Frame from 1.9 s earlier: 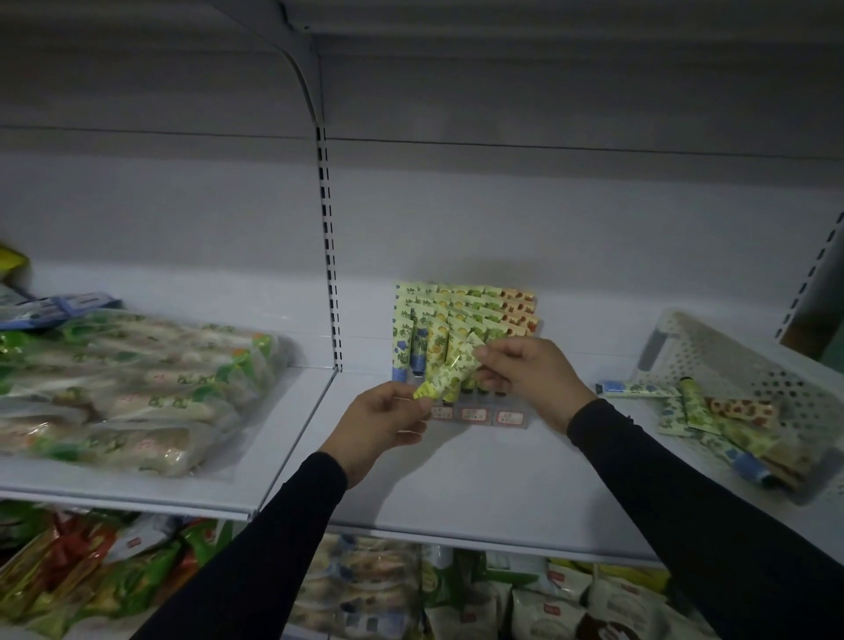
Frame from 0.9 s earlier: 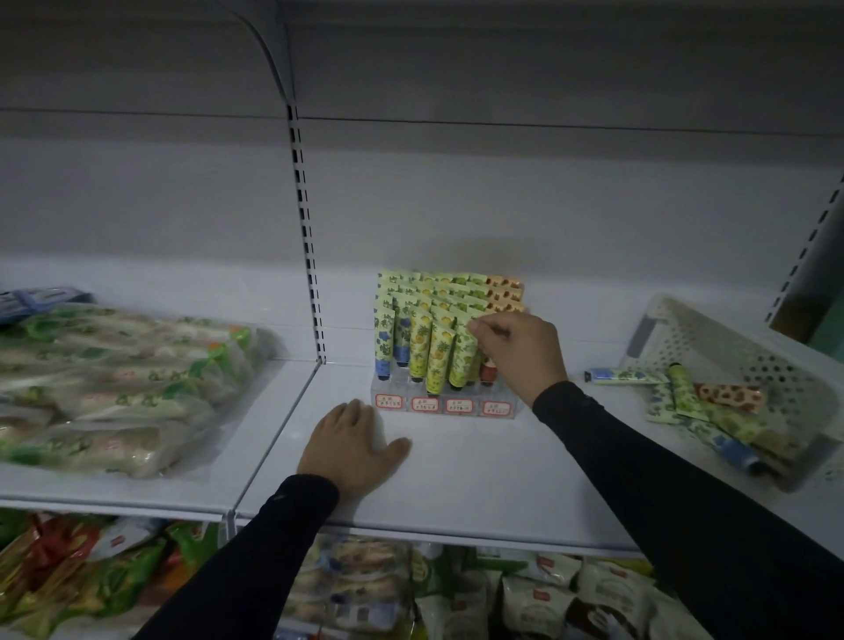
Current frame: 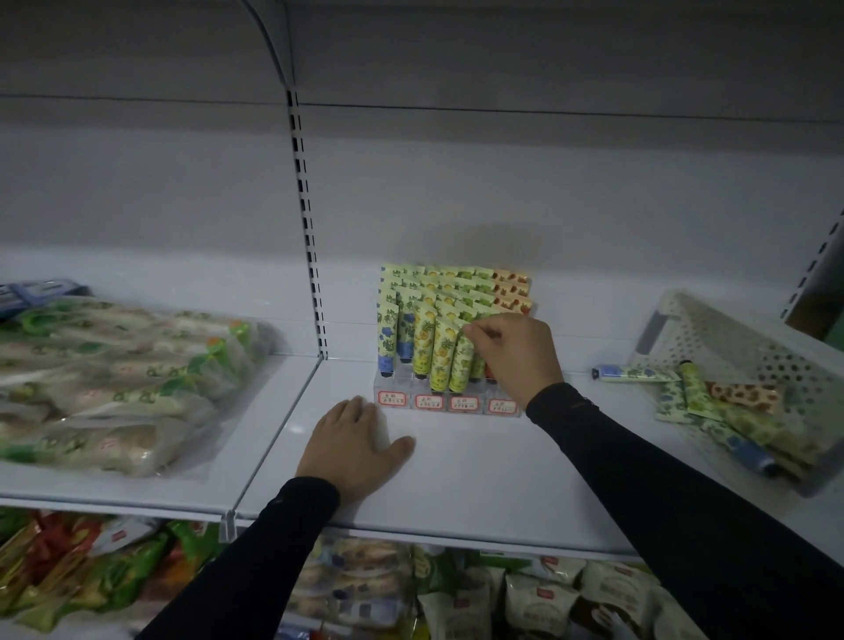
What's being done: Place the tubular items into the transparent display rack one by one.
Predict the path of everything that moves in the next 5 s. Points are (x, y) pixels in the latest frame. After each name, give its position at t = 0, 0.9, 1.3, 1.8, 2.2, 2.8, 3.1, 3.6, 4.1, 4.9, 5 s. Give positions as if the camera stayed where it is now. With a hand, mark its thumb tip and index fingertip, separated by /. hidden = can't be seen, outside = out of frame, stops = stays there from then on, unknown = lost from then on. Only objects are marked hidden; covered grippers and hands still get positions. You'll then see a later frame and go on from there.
left hand: (409, 436)/(377, 431) (428, 366)/(412, 353) (449, 357)/(435, 358) (441, 355)/(429, 362) (443, 355)/(428, 360) (443, 357)/(429, 361) (444, 357)/(430, 361) (448, 355)/(430, 355) (448, 354)/(434, 358) (443, 354)/(431, 366) (443, 352)/(430, 366)

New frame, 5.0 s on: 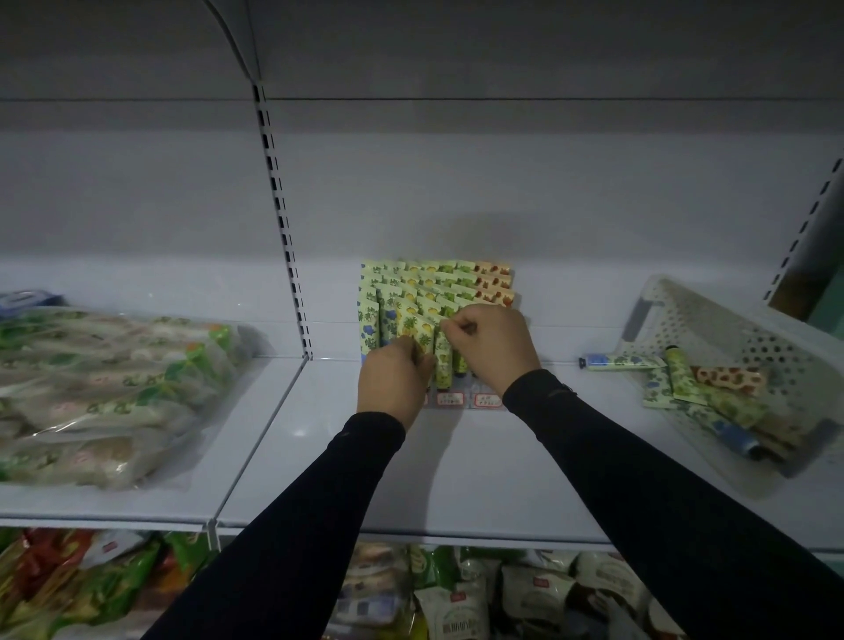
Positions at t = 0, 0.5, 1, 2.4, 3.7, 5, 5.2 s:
green patterned tube: (733, 406) (733, 406) (733, 406) hidden (572, 356) (461, 355) (461, 356)
blue and green tube: (620, 362) (620, 362) hidden hidden (491, 413) (385, 440) (386, 440)
left hand: (425, 349)/(413, 363) (426, 354)/(410, 366) (475, 393)/(459, 367) (597, 386)/(584, 372) (487, 370)/(466, 390) (388, 391)/(370, 419) (389, 393)/(370, 418)
right hand: (446, 319)/(455, 340) (444, 316)/(465, 351) (546, 344)/(549, 340) (618, 403)/(604, 387) (577, 324)/(576, 321) (468, 321)/(475, 340) (467, 320)/(473, 339)

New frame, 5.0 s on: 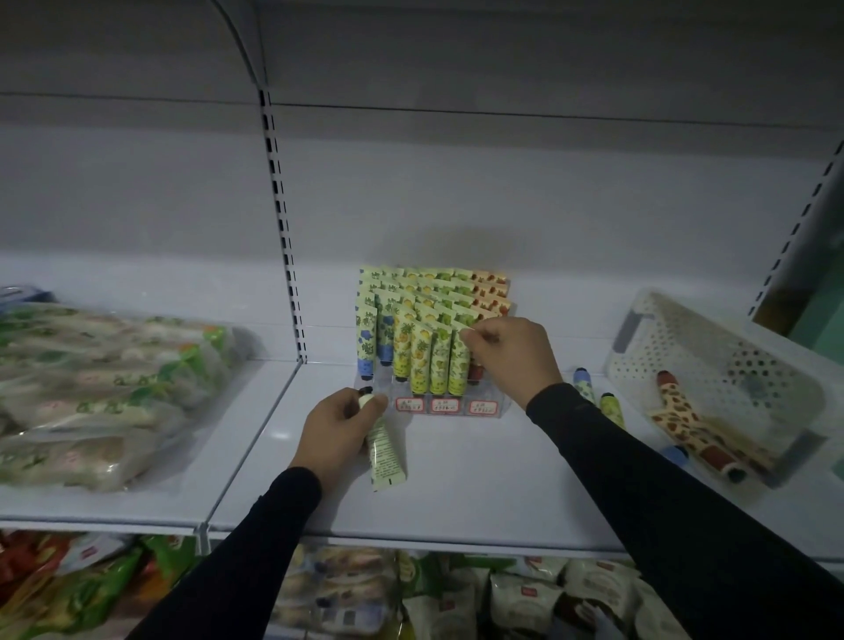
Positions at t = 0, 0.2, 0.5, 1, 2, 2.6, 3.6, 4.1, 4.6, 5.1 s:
blue and green tube: (380, 445) (381, 445) (380, 445) (381, 444) (383, 444) (383, 444) (441, 395) (425, 382) (382, 322) (383, 323)
left hand: (384, 396)/(365, 424) (385, 398)/(366, 423) (384, 398)/(367, 424) (384, 395)/(361, 422) (387, 397)/(371, 421) (388, 396)/(363, 424) (424, 415)/(420, 392) (420, 421)/(410, 400) (354, 406)/(338, 393) (376, 356)/(355, 338)
right hand: (466, 328)/(471, 347) (464, 327)/(470, 346) (467, 330)/(479, 354) (464, 330)/(464, 341) (469, 331)/(474, 348) (472, 329)/(470, 332) (470, 373)/(469, 370) (442, 355)/(443, 354) (400, 273)/(404, 290) (396, 279)/(400, 301)

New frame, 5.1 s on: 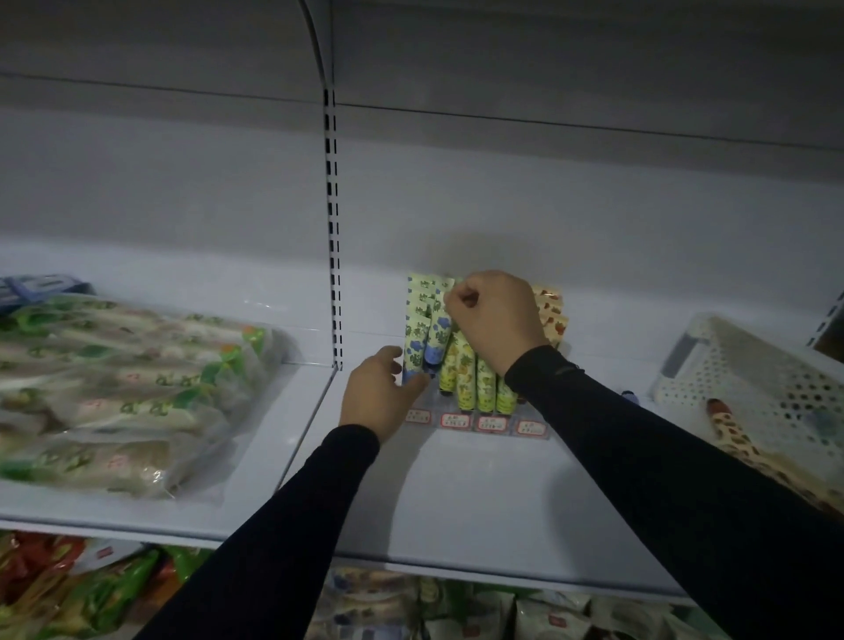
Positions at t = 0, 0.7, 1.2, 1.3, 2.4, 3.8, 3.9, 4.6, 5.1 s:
blue and green tube: (439, 335) (433, 355) stops
yellow-green patterned tube: (666, 441) (666, 441) (666, 441) (666, 441) (666, 441) (624, 455) (620, 455) (667, 426) (667, 408)
blue and green tube: (831, 534) (831, 534) (831, 534) (831, 534) (831, 534) (732, 503) (720, 503) (768, 520) (715, 492)
left hand: (425, 368)/(400, 348) (414, 371)/(407, 371) (413, 369)/(407, 374) (414, 370)/(407, 374) (510, 410)/(487, 383) (592, 458)/(598, 449) (590, 452)/(592, 437) (628, 452)/(623, 444) (622, 482)/(617, 460)
right hand: (456, 290)/(458, 313) (445, 317)/(449, 338) (447, 315)/(465, 335) (446, 317)/(459, 338) (654, 376)/(655, 363) (687, 495)/(674, 475) (675, 496)/(661, 474) (684, 422)/(676, 423) (686, 382)/(686, 406)

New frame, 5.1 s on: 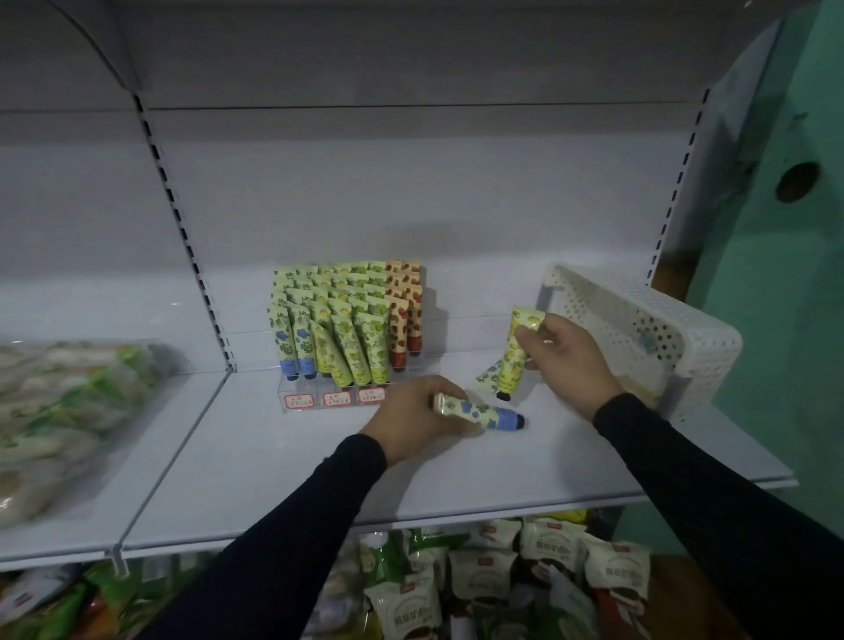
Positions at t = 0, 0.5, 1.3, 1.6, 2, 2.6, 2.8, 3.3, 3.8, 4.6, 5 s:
yellow-green patterned tube: (517, 352) (420, 344) (320, 376) (312, 371) (300, 363) (297, 361) (301, 357) (318, 356) (323, 353) (320, 355) (316, 356)
blue and green tube: (479, 413) (300, 414) (238, 379) (239, 377) (252, 353) (245, 349) (250, 347) (286, 345) (296, 341) (227, 376) (239, 420)
left hand: (471, 424)/(466, 406) (317, 365)/(311, 380) (295, 341)/(284, 337) (283, 344)/(276, 340) (311, 351)/(294, 336) (300, 345)/(280, 322) (299, 342)/(269, 304) (321, 344)/(298, 309) (329, 343)/(307, 305) (258, 372)/(233, 363) (255, 394)/(247, 390)
right hand: (514, 326)/(524, 348) (411, 318)/(421, 325) (308, 348)/(311, 350) (304, 342)/(317, 351) (298, 321)/(325, 349) (314, 318)/(328, 331) (328, 316)/(342, 333) (332, 316)/(347, 331) (330, 317)/(327, 314) (321, 314)/(343, 333) (322, 313)/(338, 328)

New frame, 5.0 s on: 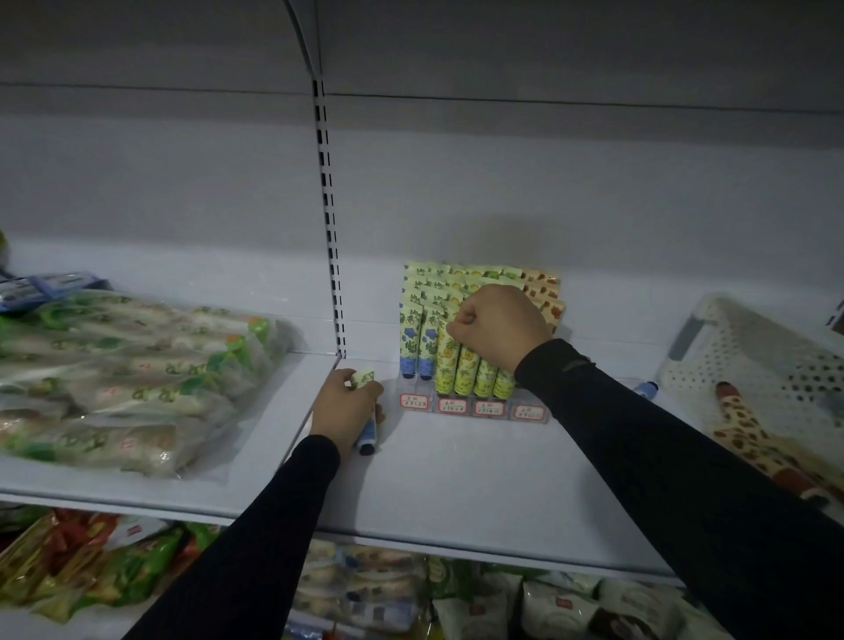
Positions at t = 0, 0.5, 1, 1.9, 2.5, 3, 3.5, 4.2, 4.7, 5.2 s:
blue and green tube: (367, 413) (369, 413) (370, 414) (370, 416) (371, 416) (371, 416) (371, 415) (371, 415) (371, 414) (372, 391)
left hand: (373, 386)/(368, 381) (376, 387)/(362, 366) (377, 389)/(363, 369) (378, 389)/(369, 374) (378, 387)/(368, 369) (378, 388)/(371, 372) (378, 390)/(373, 377) (378, 390)/(373, 377) (381, 387)/(367, 367) (384, 367)/(379, 360)
right hand: (459, 316)/(480, 335) (446, 316)/(477, 340) (446, 317)/(477, 339) (444, 317)/(468, 341) (460, 321)/(479, 334) (439, 316)/(475, 340) (467, 300)/(483, 322) (472, 322)/(499, 344) (473, 319)/(502, 343) (460, 296)/(478, 333)

